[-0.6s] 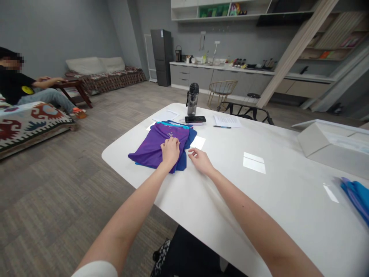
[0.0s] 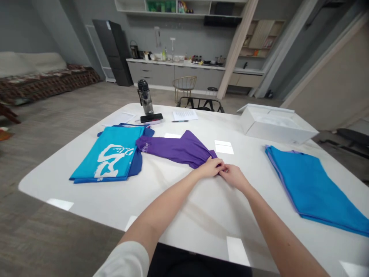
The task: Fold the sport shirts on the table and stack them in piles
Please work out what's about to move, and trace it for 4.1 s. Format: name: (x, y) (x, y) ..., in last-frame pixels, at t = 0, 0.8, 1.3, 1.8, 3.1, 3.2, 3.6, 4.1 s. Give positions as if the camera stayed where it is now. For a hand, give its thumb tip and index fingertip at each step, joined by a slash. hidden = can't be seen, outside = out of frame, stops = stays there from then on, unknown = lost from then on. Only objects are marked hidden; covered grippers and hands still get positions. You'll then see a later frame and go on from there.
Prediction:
purple sport shirt with pink striped sleeve: (182, 150) (211, 162) (212, 165) (206, 168) (189, 167) (185, 164) (183, 166) (185, 161)
left hand: (223, 169)/(224, 171) (214, 157)/(209, 147) (206, 149)/(208, 149) (198, 150)/(199, 149) (177, 149)/(180, 149) (169, 148)/(170, 148) (195, 154)/(193, 149) (170, 132)/(170, 133)
right hand: (219, 172)/(220, 174) (221, 169)/(221, 164) (208, 165)/(208, 165) (212, 161)/(213, 155) (199, 154)/(197, 148) (200, 152)/(197, 147) (197, 149)/(197, 147) (219, 152)/(218, 153)

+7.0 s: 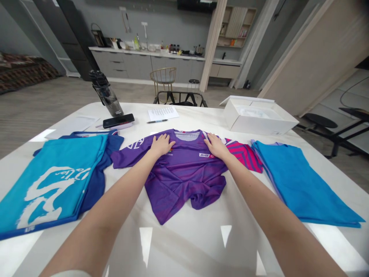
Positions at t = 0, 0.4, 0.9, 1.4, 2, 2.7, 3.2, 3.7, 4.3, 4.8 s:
purple sport shirt with pink striped sleeve: (184, 169) (184, 171) (185, 166) (186, 163) (186, 158) (189, 178) (188, 194) (191, 208) (193, 213) (189, 200)
left hand: (175, 142)/(169, 136) (179, 143)/(171, 134) (176, 133)/(170, 126) (178, 134)/(178, 130) (191, 173)/(193, 163) (167, 220)/(176, 210) (164, 255)/(167, 242) outside/(157, 268) (146, 276)/(143, 262) (150, 244)/(133, 218)
right hand: (204, 140)/(206, 135) (192, 141)/(197, 134) (192, 131)/(196, 125) (193, 131)/(196, 129) (193, 171)/(193, 166) (215, 211)/(209, 201) (222, 247)/(220, 237) (246, 264)/(245, 254) (241, 262)/(247, 261) (220, 240)/(218, 213)

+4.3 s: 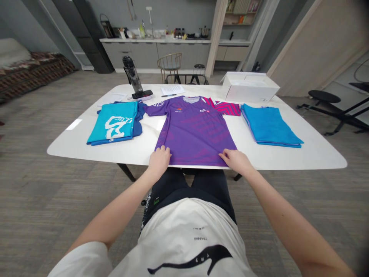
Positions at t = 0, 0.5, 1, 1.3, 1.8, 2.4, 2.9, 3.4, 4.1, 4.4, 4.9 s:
purple sport shirt with pink striped sleeve: (194, 131) (192, 129) (191, 131) (191, 135) (191, 137) (192, 136) (191, 133) (192, 134) stops
left hand: (171, 154)/(168, 153) (172, 147)/(161, 138) (181, 133)/(179, 126) (175, 113)/(170, 109) (166, 102)/(160, 103) (168, 99)/(164, 97) (185, 111)/(182, 106) (185, 115)/(181, 111) (175, 105)/(171, 102) (163, 104)/(161, 102) (162, 102)/(155, 101)
right hand: (219, 154)/(223, 157) (209, 149)/(210, 141) (203, 135)/(203, 129) (203, 118)/(204, 114) (212, 104)/(216, 103) (214, 102)/(218, 100) (195, 109)/(198, 105) (194, 112)/(196, 107) (211, 102)/(214, 101) (217, 105)/(218, 104) (221, 102)/(228, 102)

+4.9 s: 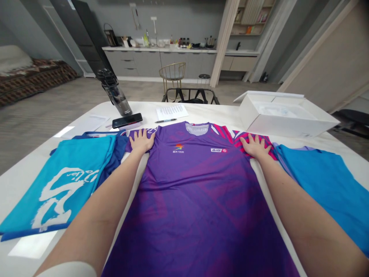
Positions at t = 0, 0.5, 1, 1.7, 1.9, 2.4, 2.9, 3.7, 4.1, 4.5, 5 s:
purple sport shirt with pink striped sleeve: (197, 192) (197, 190) (198, 183) (197, 190) (198, 192) (201, 202) (200, 212) (202, 211) (203, 197) (202, 200) (197, 187)
left hand: (154, 133)/(145, 130) (166, 131)/(163, 123) (187, 128)/(182, 123) (191, 162)/(188, 150) (193, 179)/(190, 162) (195, 223)/(192, 196) (193, 267)/(190, 226) (185, 238)/(184, 209) (194, 195)/(191, 177) (208, 158)/(207, 149) (230, 131)/(228, 130)
right hand: (240, 137)/(249, 135) (233, 131)/(237, 127) (205, 130)/(211, 125) (201, 160)/(206, 149) unknown

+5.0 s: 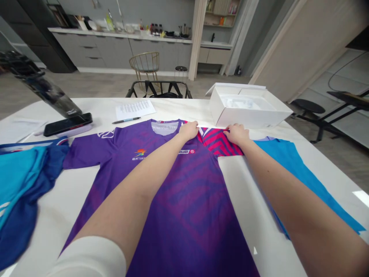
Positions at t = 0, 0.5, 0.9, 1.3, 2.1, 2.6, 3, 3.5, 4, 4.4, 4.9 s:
purple sport shirt with pink striped sleeve: (167, 192) (165, 191) (166, 193) (167, 191) (159, 192) (156, 197) (158, 213) (149, 210) (142, 232) (120, 276) outside
left hand: (198, 127)/(198, 126) (199, 122)/(199, 125) (173, 128)/(185, 135) (176, 146)/(178, 143) (147, 127)/(147, 129) (157, 145)/(157, 136) (160, 164)/(163, 153) (195, 196)/(201, 189) (214, 214)/(216, 209) outside/(213, 273) outside
right hand: (224, 131)/(227, 130) (214, 126)/(217, 130) (197, 125)/(191, 123) (190, 127)/(189, 126) (185, 120)/(185, 120) (173, 133)/(174, 128) (176, 165)/(176, 154) (214, 215)/(211, 204) outside outside outside

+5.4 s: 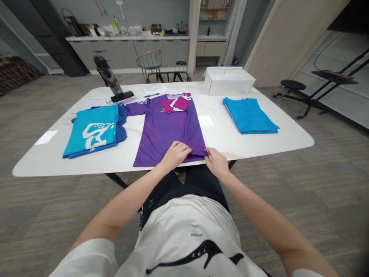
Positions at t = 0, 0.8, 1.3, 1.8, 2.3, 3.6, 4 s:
purple sport shirt with pink striped sleeve: (169, 129) (169, 129) (170, 131) (174, 136) (172, 132) (170, 131) (169, 130)
left hand: (188, 152)/(191, 152) (191, 156)/(190, 157) (173, 121)/(175, 121) (166, 100)/(163, 100) (160, 94)/(161, 94) (137, 101)/(140, 102) (136, 103)/(135, 103)
right hand: (207, 155)/(204, 151) (199, 150)/(201, 150) (192, 120)/(192, 121) (188, 97)/(187, 96) (182, 93)/(182, 95) (154, 96)/(153, 95) (144, 101)/(144, 101)

